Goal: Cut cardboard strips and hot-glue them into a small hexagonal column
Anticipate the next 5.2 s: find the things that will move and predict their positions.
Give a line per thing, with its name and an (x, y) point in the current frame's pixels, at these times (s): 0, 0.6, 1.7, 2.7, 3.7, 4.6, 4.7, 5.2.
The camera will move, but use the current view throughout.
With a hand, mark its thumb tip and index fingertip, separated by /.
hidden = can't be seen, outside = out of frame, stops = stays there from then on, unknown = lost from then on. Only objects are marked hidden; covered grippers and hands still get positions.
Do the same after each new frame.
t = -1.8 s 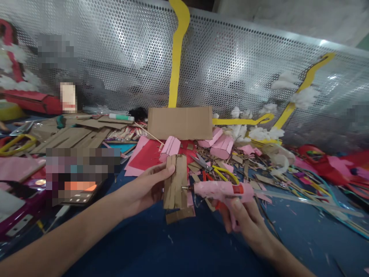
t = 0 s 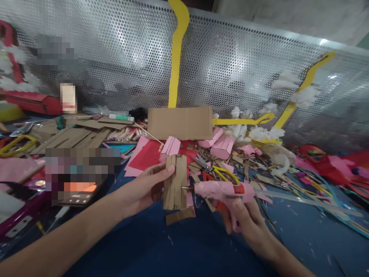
hexagonal cardboard column: (175, 182) (175, 181) (175, 175) (179, 179) (182, 195) (181, 180) (181, 180) (181, 173)
pink hot glue gun: (225, 194) (223, 195) (223, 192) (227, 186) (231, 186) (235, 186) stops
left hand: (176, 168)/(177, 168) (174, 166)/(177, 169) (179, 169)/(179, 161) (180, 167)/(183, 166) (186, 184)/(192, 172) (187, 186)/(189, 166) (187, 187)/(189, 167) (185, 184)/(187, 162)
right hand: (229, 197)/(219, 210) (229, 197)/(220, 211) (227, 196)/(216, 207) (230, 189)/(227, 223) (238, 189)/(227, 221) (243, 188)/(222, 203) (243, 189)/(221, 203) (241, 192)/(221, 201)

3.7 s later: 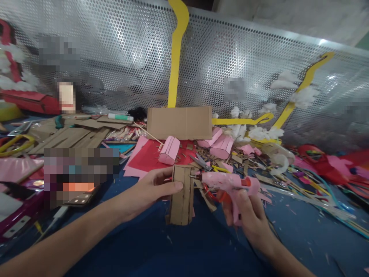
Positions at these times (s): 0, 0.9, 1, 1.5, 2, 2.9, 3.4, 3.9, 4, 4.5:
hexagonal cardboard column: (182, 195) (181, 180) (181, 180) (180, 173) stops
left hand: (186, 183)/(191, 171) (186, 186)/(188, 166) (186, 186)/(188, 167) (184, 184)/(186, 162) (183, 183)/(185, 161) stops
right hand: (237, 189)/(226, 221) (242, 188)/(221, 203) (242, 189)/(220, 202) (240, 192)/(220, 201) (242, 191)/(219, 201) (239, 192)/(220, 202) (243, 191)/(221, 204) (239, 192)/(219, 200) stops

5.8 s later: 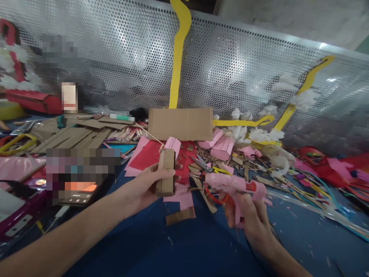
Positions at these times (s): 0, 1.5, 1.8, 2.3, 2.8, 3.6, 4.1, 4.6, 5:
hexagonal cardboard column: (166, 172) (179, 171) (178, 171) (177, 171) (177, 171) (179, 173) stops
left hand: (175, 169)/(176, 165) (187, 181)/(182, 158) (191, 184)/(181, 158) (191, 185)/(181, 159) (185, 177)/(180, 160) (186, 178)/(181, 158) (189, 182)/(180, 155) (181, 168)/(180, 158) (182, 176)/(175, 157)

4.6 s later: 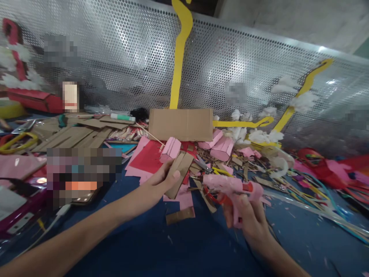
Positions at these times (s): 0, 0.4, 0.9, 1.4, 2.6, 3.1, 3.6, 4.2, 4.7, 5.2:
left hand: (181, 168)/(180, 158) (182, 176)/(175, 157) (188, 183)/(179, 157) (179, 168)/(177, 161) (187, 190)/(182, 162) (183, 172)/(179, 159) (184, 187)/(181, 162) (185, 180)/(180, 160) (183, 173)/(178, 158) (188, 189)/(178, 156)

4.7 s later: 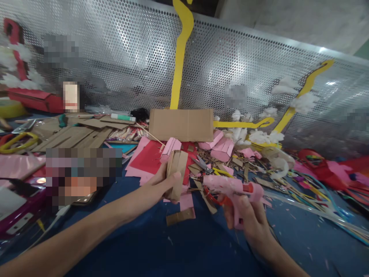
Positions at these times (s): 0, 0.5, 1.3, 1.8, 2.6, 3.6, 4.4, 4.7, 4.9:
left hand: (184, 173)/(179, 158) (189, 190)/(179, 157) (187, 181)/(179, 158) (185, 172)/(176, 157) (180, 168)/(178, 161) (175, 162)/(177, 170) (176, 173)/(177, 162) (175, 162)/(175, 165) (176, 165)/(175, 160)
right hand: (238, 195)/(222, 201) (238, 195)/(221, 202) (236, 194)/(220, 202) (237, 195)/(220, 202) (242, 188)/(232, 224) (241, 189)/(232, 224) (241, 190)/(221, 199) stops

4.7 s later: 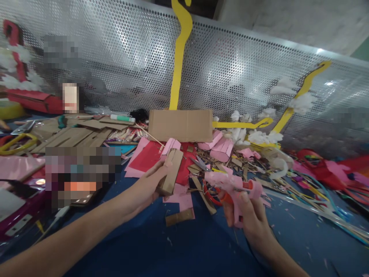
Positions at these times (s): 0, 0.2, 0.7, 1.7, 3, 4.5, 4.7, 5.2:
left hand: (174, 163)/(174, 166) (176, 166)/(174, 161) (172, 174)/(171, 159) (172, 170)/(171, 161) (182, 173)/(181, 167) (184, 175)/(179, 174) (186, 182)/(181, 176) (186, 181)/(179, 172)
right hand: (238, 191)/(220, 199) (240, 191)/(220, 198) (239, 192)/(220, 199) (235, 192)/(218, 205) (235, 193)/(219, 201) (233, 194)/(222, 210) (233, 195)/(219, 203) (232, 194)/(219, 206)

